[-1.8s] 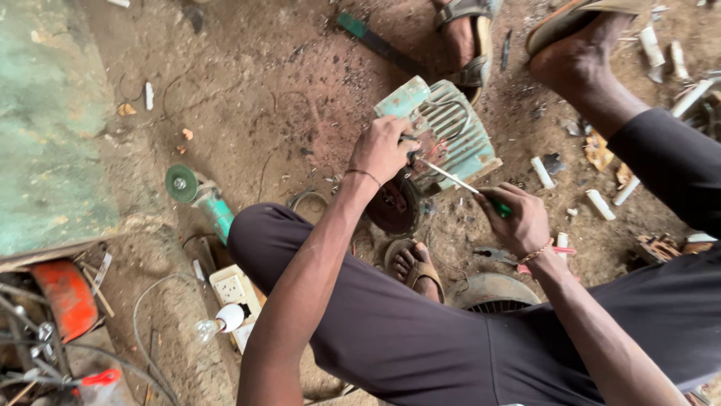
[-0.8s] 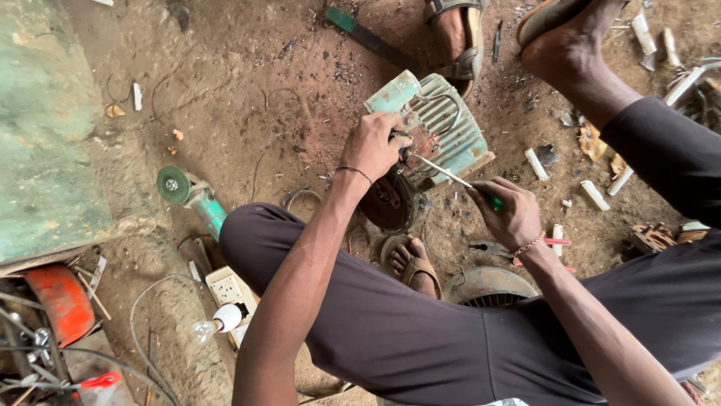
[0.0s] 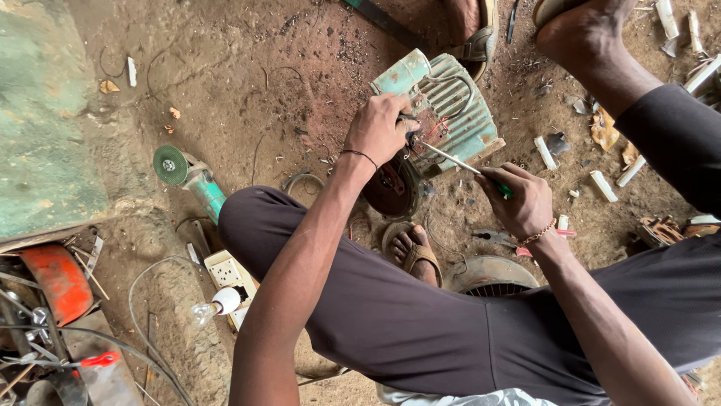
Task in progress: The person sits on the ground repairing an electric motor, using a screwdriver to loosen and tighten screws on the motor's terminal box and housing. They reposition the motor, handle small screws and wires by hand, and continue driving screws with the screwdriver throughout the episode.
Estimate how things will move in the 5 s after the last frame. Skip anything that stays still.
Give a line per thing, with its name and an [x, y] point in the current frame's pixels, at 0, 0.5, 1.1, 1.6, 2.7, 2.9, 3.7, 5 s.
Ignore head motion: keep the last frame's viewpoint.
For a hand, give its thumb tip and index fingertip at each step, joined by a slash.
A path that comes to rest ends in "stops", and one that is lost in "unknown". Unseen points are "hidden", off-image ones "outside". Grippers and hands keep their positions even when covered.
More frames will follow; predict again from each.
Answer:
green-handled screwdriver: [477, 171] [472, 169] [471, 174] [463, 181] [471, 173] [473, 172] [470, 177] [467, 171]
right hand: [478, 178]/[479, 172] [481, 174]/[478, 180] [472, 176]/[481, 177] [466, 183]/[464, 189] [474, 178]/[479, 177] [476, 177]/[479, 180] [469, 183]/[477, 187] [469, 173]/[472, 179]

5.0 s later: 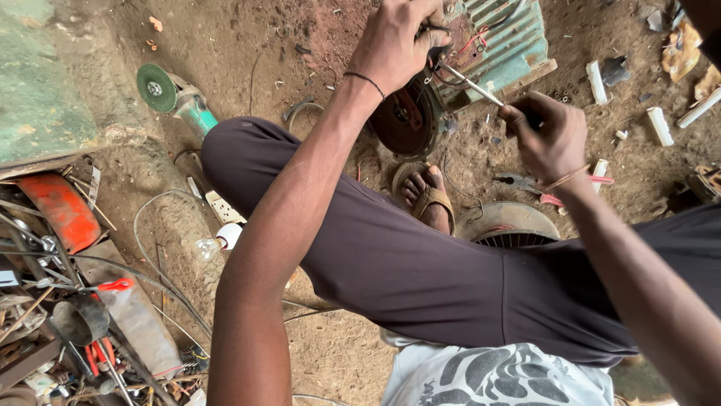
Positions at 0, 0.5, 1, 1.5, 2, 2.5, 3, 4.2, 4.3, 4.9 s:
green-handled screwdriver: [500, 104] [487, 119] [490, 117] [503, 111] [504, 105] [504, 103] [500, 110] stops
left hand: [450, 32]/[436, 26] [445, 41]/[438, 25] [450, 41]/[440, 27] [430, 47]/[420, 36] [429, 43]/[422, 41] [439, 38]/[436, 33] [437, 51]/[435, 35] [433, 60]/[434, 42] [430, 59]/[432, 38] [430, 57]/[432, 35]
right hand: [503, 106]/[505, 114] [487, 124]/[488, 127] [490, 121]/[492, 124] [507, 121]/[508, 116] [508, 112]/[509, 113] [504, 106]/[508, 104] [505, 118]/[501, 112] stops

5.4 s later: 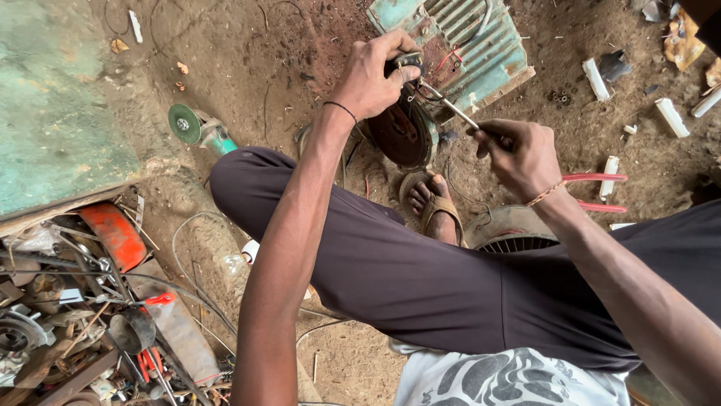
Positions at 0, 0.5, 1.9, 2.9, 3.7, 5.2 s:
green-handled screwdriver: [474, 126] [472, 128] [484, 123] [487, 116] [490, 119] [490, 111]
black motor terminal block with wires: [408, 64] [407, 63] [416, 63] [417, 69] [423, 67] [430, 70]
left hand: [414, 69]/[413, 53] [418, 69]/[414, 49] [422, 67]/[424, 51] [419, 66]/[419, 53] [428, 62]/[414, 48] [440, 60]/[433, 46]
right hand: [482, 131]/[478, 127] [476, 135]/[476, 135] [480, 125]/[488, 125] [489, 116]/[488, 117] [492, 121]/[499, 125] [493, 110]/[494, 117]

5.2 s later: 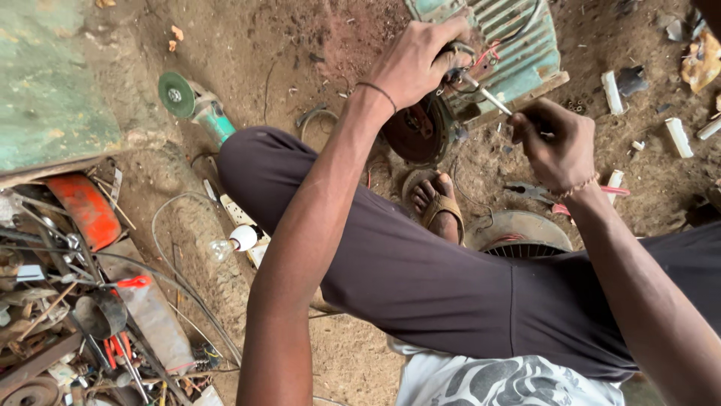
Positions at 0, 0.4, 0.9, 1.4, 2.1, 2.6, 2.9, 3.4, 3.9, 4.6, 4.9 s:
right hand: [516, 112]/[515, 120] [525, 110]/[531, 116] [524, 111]/[528, 116] [518, 111]/[524, 115] [516, 112]/[526, 120] [515, 113]/[526, 120] [515, 114]/[525, 123] [517, 112]/[523, 120] [515, 114]/[523, 121] [511, 116]/[511, 124] [515, 117]/[523, 124]

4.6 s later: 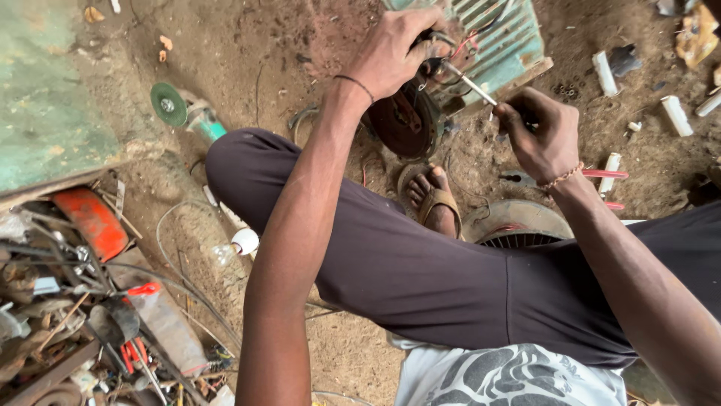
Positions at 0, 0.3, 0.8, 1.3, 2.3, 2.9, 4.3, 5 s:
green-handled screwdriver: [497, 105] [502, 105] [502, 104] [498, 104] [501, 97] [453, 92] [463, 83] [473, 80]
black motor terminal block with wires: [436, 54] [438, 53] [439, 51] [437, 51] [442, 52] [442, 50] [445, 43] [448, 44]
left hand: [444, 43]/[443, 27] [448, 43]/[437, 26] [447, 45]/[433, 27] [445, 44]/[433, 26] [446, 44]/[426, 35] stops
right hand: [499, 105]/[500, 113] [502, 106]/[511, 113] [500, 106]/[510, 111] [500, 105]/[505, 111] [507, 97]/[513, 107] [445, 87]/[458, 73] [448, 65]/[464, 65] [450, 68]/[464, 68]

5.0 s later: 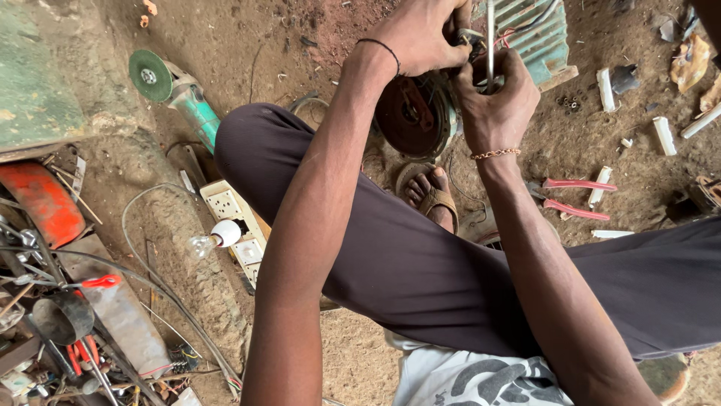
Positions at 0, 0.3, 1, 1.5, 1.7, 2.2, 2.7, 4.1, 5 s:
green-handled screwdriver: [490, 82] [486, 82] [502, 78] [506, 81] [505, 75] [491, 77] [496, 81] [508, 78] [520, 152]
right hand: [469, 68]/[483, 70] [460, 75]/[473, 73] [468, 71]/[480, 65] [467, 69]/[483, 63] [468, 68]/[481, 63] [476, 66]/[484, 60] [473, 71]/[486, 65] [469, 72]/[478, 73] [524, 163]/[522, 135]

